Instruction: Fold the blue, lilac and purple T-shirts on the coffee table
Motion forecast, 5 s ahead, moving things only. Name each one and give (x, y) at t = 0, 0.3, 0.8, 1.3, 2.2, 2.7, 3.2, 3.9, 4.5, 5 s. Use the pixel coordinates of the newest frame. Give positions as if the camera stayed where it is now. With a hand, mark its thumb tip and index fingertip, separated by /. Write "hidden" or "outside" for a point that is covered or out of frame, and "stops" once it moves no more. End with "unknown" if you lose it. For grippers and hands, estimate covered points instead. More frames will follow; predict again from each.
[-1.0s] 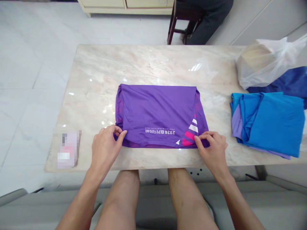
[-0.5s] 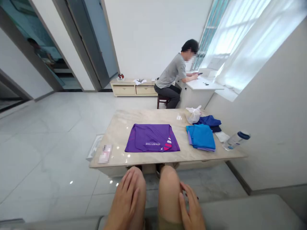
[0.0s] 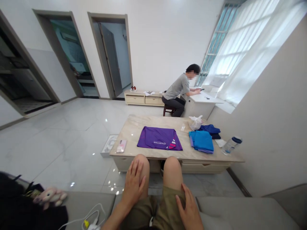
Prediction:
left hand: (141, 176)/(142, 162) (141, 178)/(141, 164) (143, 178)/(144, 165) (148, 177)/(150, 164) (146, 181)/(149, 165) (142, 181)/(139, 168) (134, 180)/(135, 165) (169, 144)/(168, 141) (177, 136)/(176, 136) (169, 150)/(171, 151)
right hand: (178, 197)/(181, 186) (176, 203)/(180, 189) (168, 176)/(175, 162) (170, 171)/(174, 162) unknown

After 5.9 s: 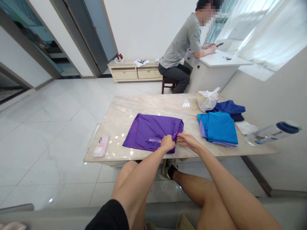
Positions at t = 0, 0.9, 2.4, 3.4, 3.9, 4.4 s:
purple T-shirt: (153, 132) (155, 146) (166, 137) (120, 125) (114, 110) (115, 111)
left hand: (176, 144)/(174, 141) (146, 152)/(146, 151) (153, 126)/(151, 127) (96, 150)/(98, 146) (113, 156)/(117, 145) (152, 155)/(151, 148)
right hand: (176, 136)/(177, 138) (157, 125)/(157, 127) (179, 120)/(182, 120) (126, 127)/(129, 119) (121, 106)/(125, 103) (185, 137)/(182, 136)

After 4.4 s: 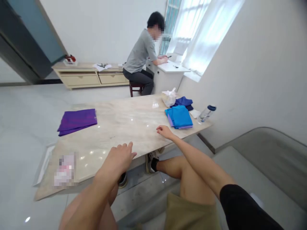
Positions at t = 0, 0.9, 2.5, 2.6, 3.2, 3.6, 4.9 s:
bright blue T-shirt: (180, 116) (174, 115) (134, 143) (135, 144) (138, 142) (128, 141) (131, 111)
left hand: (132, 152)/(130, 147) (153, 142)/(150, 139) unknown
right hand: (158, 130)/(156, 130) (181, 113)/(181, 114) (160, 118)/(163, 109) (155, 120)/(158, 110) (139, 126)/(137, 126) (144, 116)/(141, 111) (160, 107)/(159, 98)

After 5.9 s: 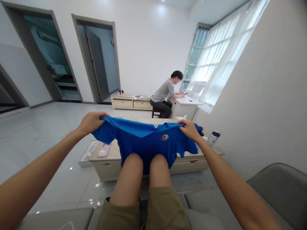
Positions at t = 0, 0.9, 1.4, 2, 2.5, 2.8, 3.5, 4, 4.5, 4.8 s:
bright blue T-shirt: (146, 139) (144, 146) (143, 149) (143, 147) (145, 137) (145, 139) (147, 141) (151, 125) (150, 132) (148, 143)
left hand: (108, 122)/(110, 120) (98, 135)/(102, 135) (104, 138)/(104, 141) (131, 153)/(131, 148) (138, 133)/(136, 129) (125, 158)/(127, 156) (132, 150)/(131, 146) (141, 126)/(138, 123) (138, 138)/(135, 134) (132, 154)/(128, 158)
right hand: (177, 127)/(176, 127) (182, 142)/(180, 140) (174, 134)/(173, 136) (155, 153)/(157, 147) (156, 132)/(157, 129) (166, 163)/(164, 157) (159, 152)/(159, 147) (159, 127)/(162, 125) (160, 140)/(162, 136) (164, 157)/(165, 157)

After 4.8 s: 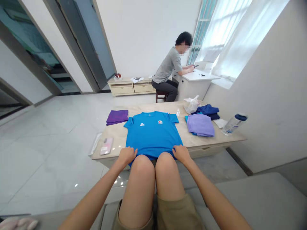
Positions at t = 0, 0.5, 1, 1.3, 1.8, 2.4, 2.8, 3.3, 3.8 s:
bright blue T-shirt: (153, 134) (151, 136) (154, 138) (152, 136) (149, 136) (152, 137) (150, 140) (149, 140) (155, 137)
left hand: (136, 148)/(132, 151) (131, 144)/(134, 138) (131, 146)/(134, 139) (132, 145)/(134, 138) (132, 146)/(134, 138) (131, 146)/(134, 138) (126, 132)/(124, 132) (125, 127)/(124, 128) (147, 130)/(147, 126)
right hand: (172, 147)/(173, 146) (180, 128)/(182, 129) (180, 121)/(181, 122) (180, 124)/(184, 121) (167, 123)/(167, 122) (175, 132)/(176, 128) stops

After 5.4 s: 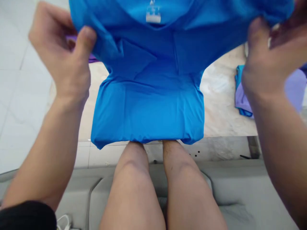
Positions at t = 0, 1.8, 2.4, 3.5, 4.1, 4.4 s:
bright blue T-shirt: (151, 73) (152, 101) (152, 101) (152, 101) (158, 84) (151, 86)
left hand: (89, 28)/(83, 27) outside/(168, 224) outside outside/(46, 220) (197, 117)/(193, 109) (202, 108)/(193, 97)
right hand: (234, 104)/(215, 109) (163, 208)/outside outside/(229, 197) (214, 102)/(205, 103) (238, 112)/(228, 111) (237, 109)/(228, 108)

